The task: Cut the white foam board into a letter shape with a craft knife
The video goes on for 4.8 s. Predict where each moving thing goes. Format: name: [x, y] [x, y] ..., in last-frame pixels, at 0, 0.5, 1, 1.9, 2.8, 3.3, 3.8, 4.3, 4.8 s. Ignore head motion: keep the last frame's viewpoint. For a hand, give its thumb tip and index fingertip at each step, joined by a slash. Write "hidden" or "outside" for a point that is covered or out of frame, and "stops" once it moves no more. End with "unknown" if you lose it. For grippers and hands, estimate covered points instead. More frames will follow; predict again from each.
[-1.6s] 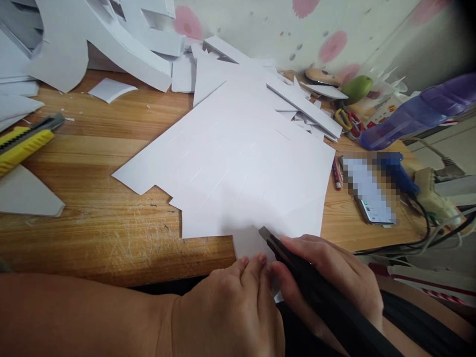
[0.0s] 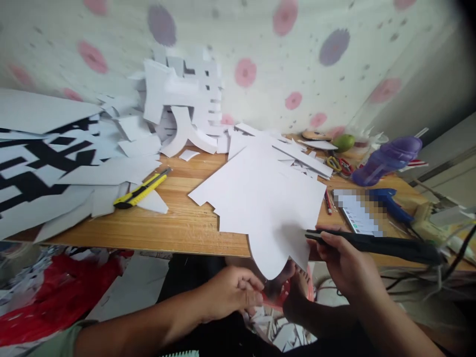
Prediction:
large white foam board: [260, 195] [262, 208] [275, 219] [288, 212] [293, 202] [293, 202] [294, 203] [293, 203] [297, 202]
black craft knife: [372, 244] [461, 280] [428, 288] [315, 221] [251, 208] [251, 213] [253, 214] [258, 215] [283, 208]
left hand: [271, 302]/[261, 297] [251, 291]/[246, 294] [182, 231]/[187, 234] [227, 170]/[224, 179] [226, 172]/[226, 182] [226, 172]/[224, 182] [226, 173]/[220, 183] [228, 173]/[219, 184] [229, 173]/[227, 178]
right hand: [321, 232]/[323, 229] [373, 249]/[368, 237] [356, 259]/[351, 249] [268, 204]/[272, 196] [238, 199]/[237, 187] [236, 201]/[236, 191] [242, 203]/[236, 191] [245, 205]/[235, 196] [261, 198]/[263, 186]

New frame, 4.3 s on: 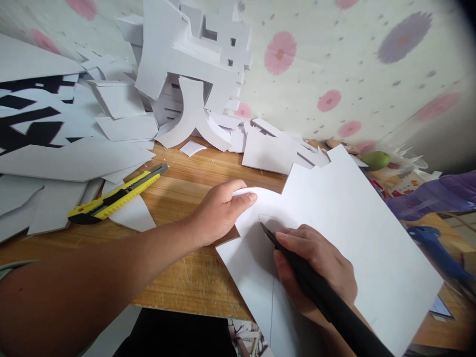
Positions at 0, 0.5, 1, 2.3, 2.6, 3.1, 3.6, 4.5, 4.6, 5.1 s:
large white foam board: [342, 248] [342, 243] [341, 246] [343, 247] [340, 246] [329, 245] [335, 225] [272, 261] [272, 261] [266, 230]
black craft knife: [324, 296] [378, 296] [376, 306] [331, 293] [348, 297] outside hidden outside outside outside
left hand: [257, 192]/[241, 206] [256, 192]/[249, 194] [262, 202]/[257, 198] [259, 197]/[253, 199] [259, 198]/[254, 191] [258, 192]/[248, 177] outside/[226, 269] outside outside outside/[325, 333]
right hand: [284, 253]/[277, 243] [314, 249]/[328, 236] [294, 241]/[302, 232] [281, 245]/[280, 236] [292, 249]/[294, 237] [352, 259]/[368, 241] unknown

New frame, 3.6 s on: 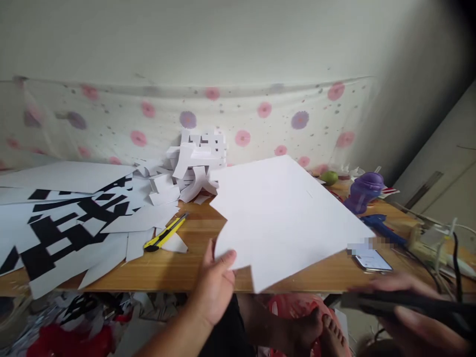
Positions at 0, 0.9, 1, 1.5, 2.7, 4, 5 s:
large white foam board: [279, 218] [253, 246] [253, 246] [250, 233] stops
black craft knife: [416, 307] [366, 230] [390, 262] [357, 303] [341, 289] [340, 290] [347, 297]
left hand: [237, 247]/[224, 235] outside outside [292, 312]/[298, 290] [293, 298]/[299, 290] [292, 301]/[299, 287] [291, 309]/[298, 287]
right hand: [384, 296]/[369, 286] [315, 222]/[318, 219] [331, 248]/[334, 242] [314, 275]/[314, 264] [310, 275]/[306, 260] [309, 275]/[304, 258] [312, 280]/[313, 273]

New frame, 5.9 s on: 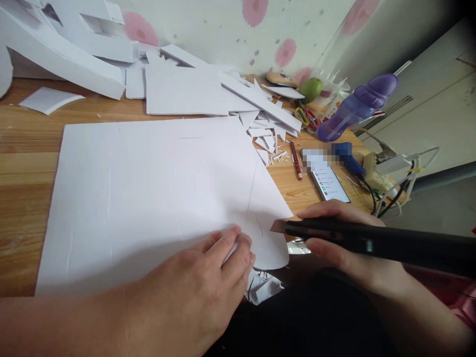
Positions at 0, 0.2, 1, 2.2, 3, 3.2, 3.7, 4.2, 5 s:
black craft knife: [379, 244] [363, 238] [348, 255] [337, 229] [333, 230] [328, 216] [330, 178] [309, 170] [303, 173]
left hand: [233, 303]/[249, 265] [236, 309]/[243, 274] [243, 295]/[250, 262] [243, 294]/[251, 267] [235, 295]/[248, 265] [236, 296]/[249, 266] [242, 304]/[253, 269] [228, 305]/[250, 274] [245, 286]/[253, 263]
right hand: [302, 240]/[299, 219] [283, 238]/[277, 222] [275, 244]/[266, 229] [293, 244]/[274, 235] [295, 247]/[275, 240] [299, 240]/[276, 237] [286, 233]/[273, 231] [286, 223]/[271, 225] [287, 223]/[270, 227]

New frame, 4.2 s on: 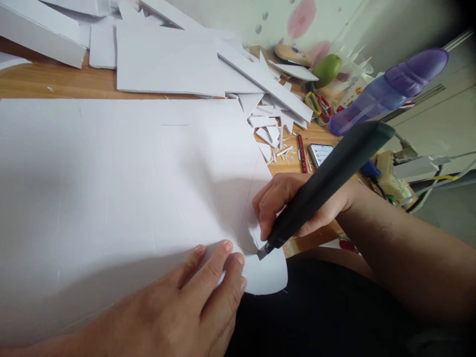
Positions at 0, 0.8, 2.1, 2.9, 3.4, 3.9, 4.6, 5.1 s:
large white foam board: [130, 196] [128, 195] [133, 202] [147, 267] hidden [217, 182] [221, 170] [168, 137]
black craft knife: [327, 180] [319, 184] [422, 142] outside hidden [470, 296] [382, 250] [342, 305]
left hand: [212, 334]/[241, 297] [233, 318]/[245, 287] [222, 311]/[245, 280] [258, 350]/[248, 311] unknown
right hand: [290, 250]/[271, 247] [292, 252]/[269, 251] [337, 185]/[330, 170] [428, 252]/[408, 215] unknown

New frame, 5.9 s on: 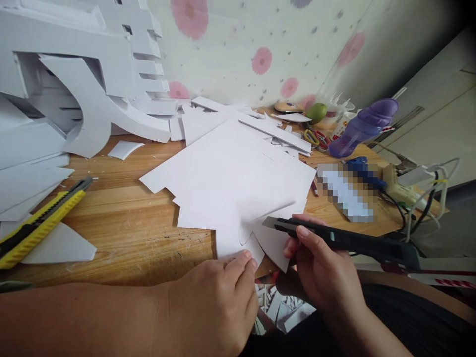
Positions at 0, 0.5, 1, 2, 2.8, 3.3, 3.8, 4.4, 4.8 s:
large white foam board: [232, 177] [234, 177] [233, 177] [250, 182] stops
black craft knife: [342, 241] [345, 243] [337, 246] [337, 278] hidden hidden [458, 319] outside outside
triangular white foam offcut: [275, 241] [275, 241] [273, 241] [276, 231] [226, 180] [20, 229] [13, 240] stops
left hand: [244, 300]/[273, 289] [247, 291]/[254, 283] [249, 297]/[253, 281] [236, 233]/[248, 229] [185, 178]/[181, 164] outside [191, 230]/[177, 209] [187, 218]/[180, 206] [189, 209]/[179, 195]
right hand: [298, 225]/[296, 217] [301, 230]/[296, 220] [290, 229]/[286, 219] [291, 278]/[279, 259] unknown

